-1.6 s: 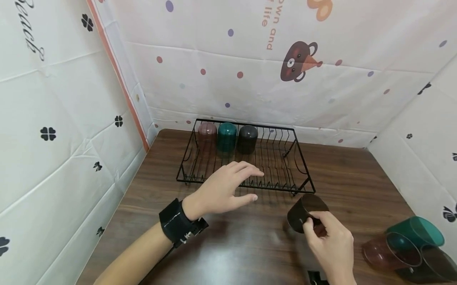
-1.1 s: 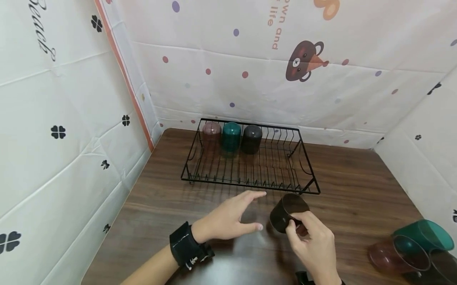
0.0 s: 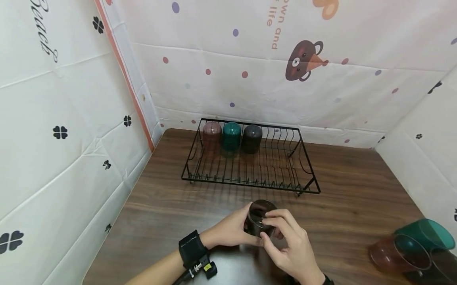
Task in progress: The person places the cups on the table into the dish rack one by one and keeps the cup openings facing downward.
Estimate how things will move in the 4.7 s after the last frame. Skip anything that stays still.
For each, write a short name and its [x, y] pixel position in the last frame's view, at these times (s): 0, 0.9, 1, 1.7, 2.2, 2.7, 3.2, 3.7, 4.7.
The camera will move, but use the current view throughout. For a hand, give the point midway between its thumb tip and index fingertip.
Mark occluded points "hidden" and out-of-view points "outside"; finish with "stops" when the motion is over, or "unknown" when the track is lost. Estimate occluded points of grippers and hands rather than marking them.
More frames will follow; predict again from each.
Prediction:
smoky black translucent cup: [260, 219] [257, 216] [257, 215] [255, 213] [254, 212] [252, 210] [248, 212] [247, 215] [254, 217]
left hand: [269, 227] [260, 224] [260, 224] [254, 217] [252, 212] [245, 207] [244, 206] [248, 211] [253, 217]
right hand: [265, 231] [257, 214] [258, 214] [266, 211] [270, 211] [265, 214] [255, 220] [248, 224] [250, 223]

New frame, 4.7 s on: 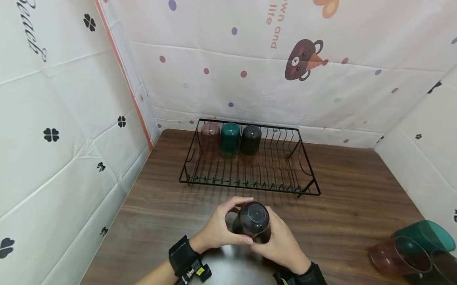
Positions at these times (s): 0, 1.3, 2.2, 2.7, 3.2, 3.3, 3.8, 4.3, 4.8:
smoky black translucent cup: [254, 221] [245, 188] [209, 152] [204, 154] [204, 155] [203, 156] [202, 160] [200, 162] [199, 163]
left hand: [254, 221] [244, 184] [207, 149] [203, 150] [202, 152] [202, 152] [201, 156] stops
right hand: [250, 226] [384, 243] [412, 260] [413, 264] [410, 263] [410, 263] [411, 265] [409, 262] [409, 261]

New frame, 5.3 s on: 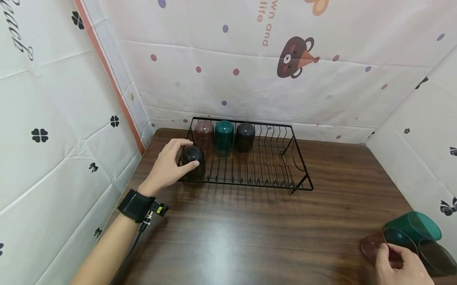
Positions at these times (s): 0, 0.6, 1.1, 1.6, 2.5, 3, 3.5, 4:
pink translucent cup: [386, 246] [374, 242] [355, 235] [339, 231] [307, 223] [283, 224] [269, 224] [258, 224]
left hand: [195, 153] [201, 157] [214, 172] [233, 193] [253, 222] [257, 228] stops
right hand: [397, 255] [386, 249] [369, 239] [349, 236] [313, 231] [288, 233] [274, 236] [262, 238]

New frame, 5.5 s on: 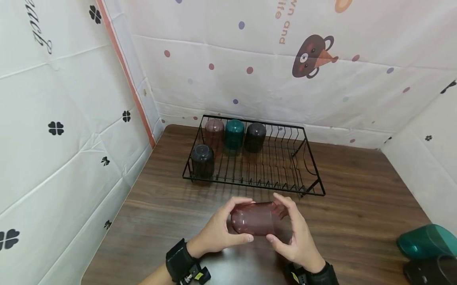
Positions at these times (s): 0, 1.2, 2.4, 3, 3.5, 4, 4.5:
left hand: [254, 221] [250, 218] [248, 217] [248, 218] [246, 216] [250, 217] [257, 224]
right hand: [272, 217] [270, 220] [262, 226] [260, 227] [258, 227] [254, 231] [251, 231]

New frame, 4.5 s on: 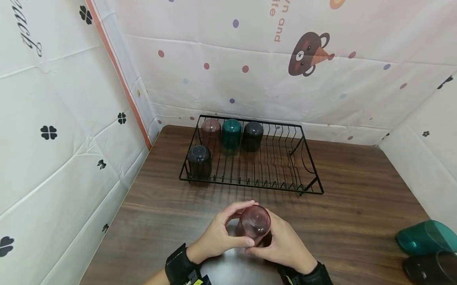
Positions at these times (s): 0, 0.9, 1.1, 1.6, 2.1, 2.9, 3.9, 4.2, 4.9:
pink translucent cup: [254, 223] [247, 201] [241, 189] [236, 165] [232, 158] [229, 155] [225, 161] stops
left hand: [254, 224] [249, 194] [246, 182] [237, 158] [233, 152] [229, 149] [227, 155] stops
right hand: [250, 231] [256, 227] [254, 230] [255, 232] [279, 231] [452, 273] [453, 281] [455, 282] [456, 282]

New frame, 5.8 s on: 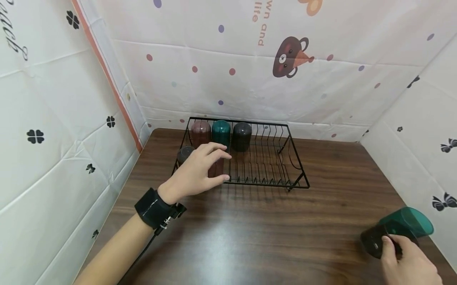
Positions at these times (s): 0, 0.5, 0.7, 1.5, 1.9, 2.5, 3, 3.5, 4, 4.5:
smoky black translucent cup: [386, 240] [350, 223] [333, 221] [287, 214] [272, 213] [253, 217] [253, 215] stops
left hand: [230, 168] [242, 188] [249, 194] [258, 210] [260, 215] [260, 225] [257, 221] [256, 224] [253, 221] [249, 215]
right hand: [399, 247] [357, 227] [340, 224] [292, 221] [276, 224] [258, 233] [257, 216] [252, 214] [259, 212] [262, 212]

